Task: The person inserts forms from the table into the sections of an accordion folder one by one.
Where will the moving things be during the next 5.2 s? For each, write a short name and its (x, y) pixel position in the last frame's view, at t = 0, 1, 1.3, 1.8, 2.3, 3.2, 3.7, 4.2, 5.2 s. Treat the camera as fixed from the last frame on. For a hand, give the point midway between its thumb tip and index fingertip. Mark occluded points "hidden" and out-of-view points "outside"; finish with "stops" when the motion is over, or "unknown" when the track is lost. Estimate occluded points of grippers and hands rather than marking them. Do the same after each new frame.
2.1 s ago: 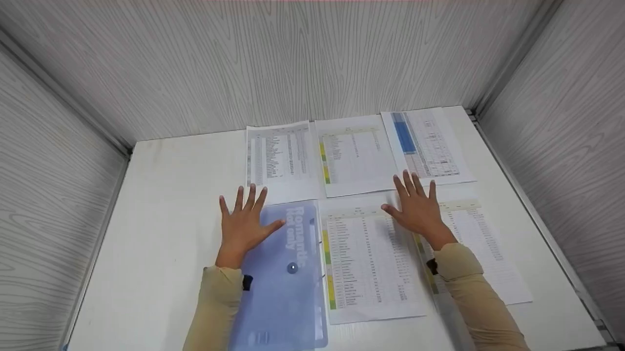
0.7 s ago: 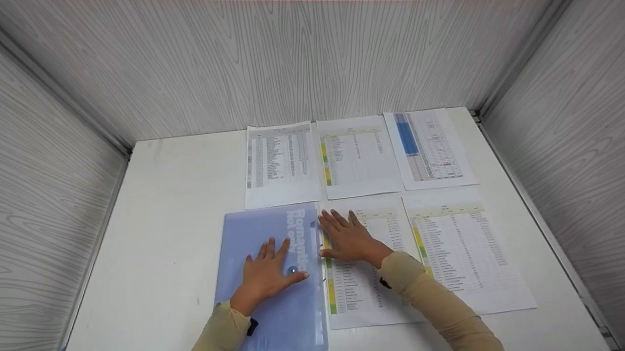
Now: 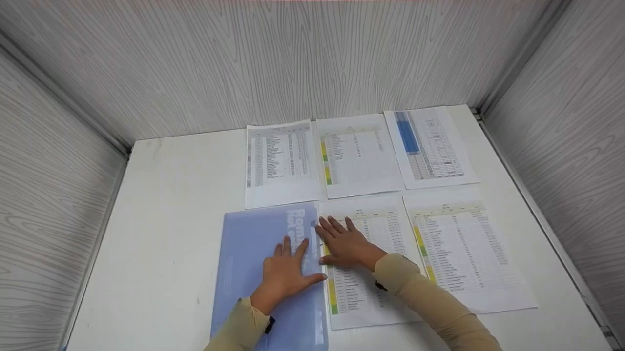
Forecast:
left hand: (312, 252) (317, 255) (318, 255) (314, 253) (309, 252) (309, 236) (307, 234) (301, 235) (277, 235)

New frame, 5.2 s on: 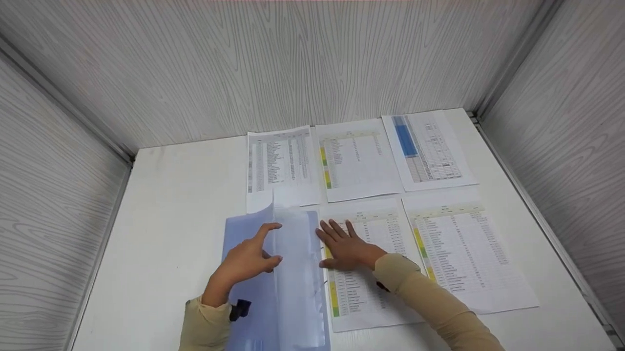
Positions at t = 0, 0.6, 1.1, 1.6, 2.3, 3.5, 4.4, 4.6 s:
left hand: (278, 237) (255, 233) (242, 233) (232, 232) (240, 233) stops

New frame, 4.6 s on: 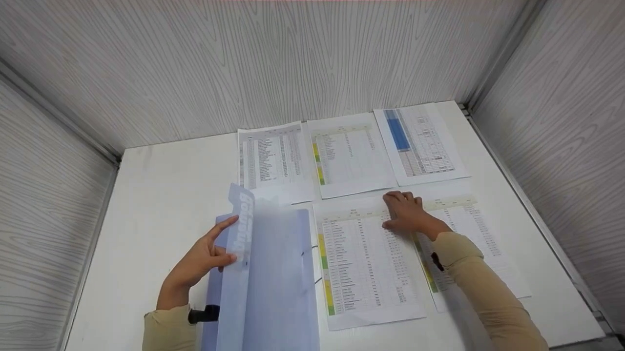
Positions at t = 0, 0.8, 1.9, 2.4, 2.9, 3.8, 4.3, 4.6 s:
printed form with yellow-green margin: (367, 260) (368, 261) (365, 260) (361, 258) (368, 253) (354, 231) (330, 217) (318, 225)
right hand: (378, 205) (377, 205) (373, 205) (376, 205) (384, 196) (369, 168) (359, 153) (348, 165)

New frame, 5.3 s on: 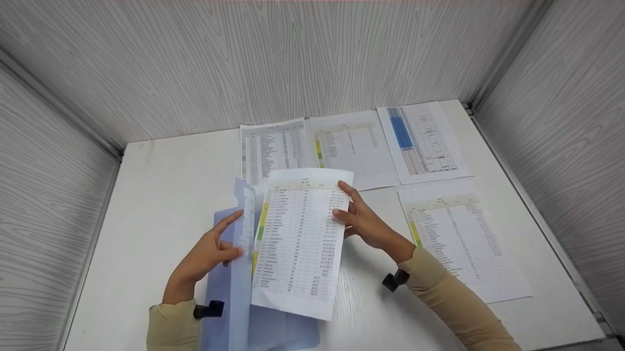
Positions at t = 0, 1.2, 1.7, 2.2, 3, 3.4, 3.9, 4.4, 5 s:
printed form with yellow-green margin: (301, 242) (307, 248) (303, 259) (294, 263) (285, 263) (275, 265) (269, 265) (266, 267) (258, 269)
right hand: (332, 191) (332, 203) (325, 213) (316, 217) (304, 218) (296, 218) (287, 222) (282, 224) (274, 228)

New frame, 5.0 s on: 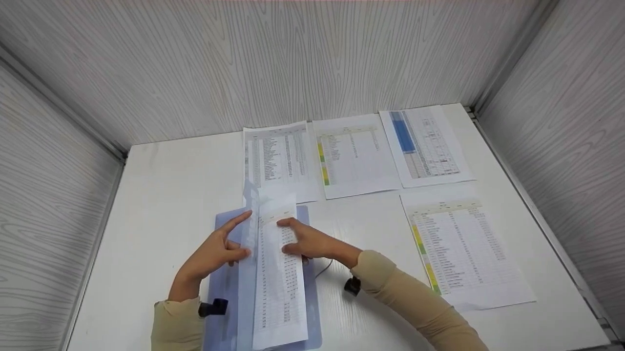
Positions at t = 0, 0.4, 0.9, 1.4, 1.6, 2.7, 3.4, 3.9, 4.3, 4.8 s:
right hand: (276, 231) (280, 233) (275, 231) (266, 238) (263, 240) (276, 243) (318, 234) (366, 219) (399, 214) (447, 211)

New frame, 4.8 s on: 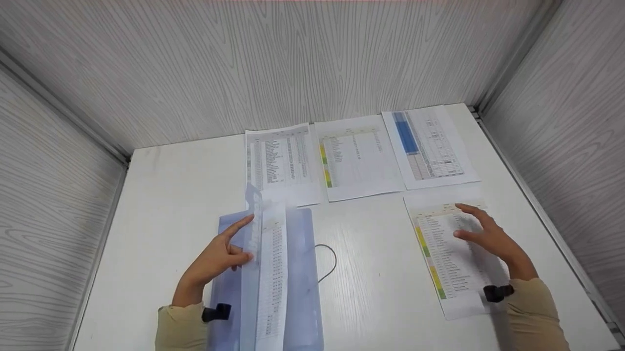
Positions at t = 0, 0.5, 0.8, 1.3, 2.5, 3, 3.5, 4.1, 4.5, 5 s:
printed form with yellow-green margin: (469, 246) (469, 246) (469, 246) (469, 246) (468, 246) (468, 245) (467, 249) (465, 251) (462, 242) (451, 220)
right hand: (451, 213) (481, 215) (486, 219) (483, 225) (479, 227) (479, 228) (481, 228) (483, 222) (483, 213) (478, 198)

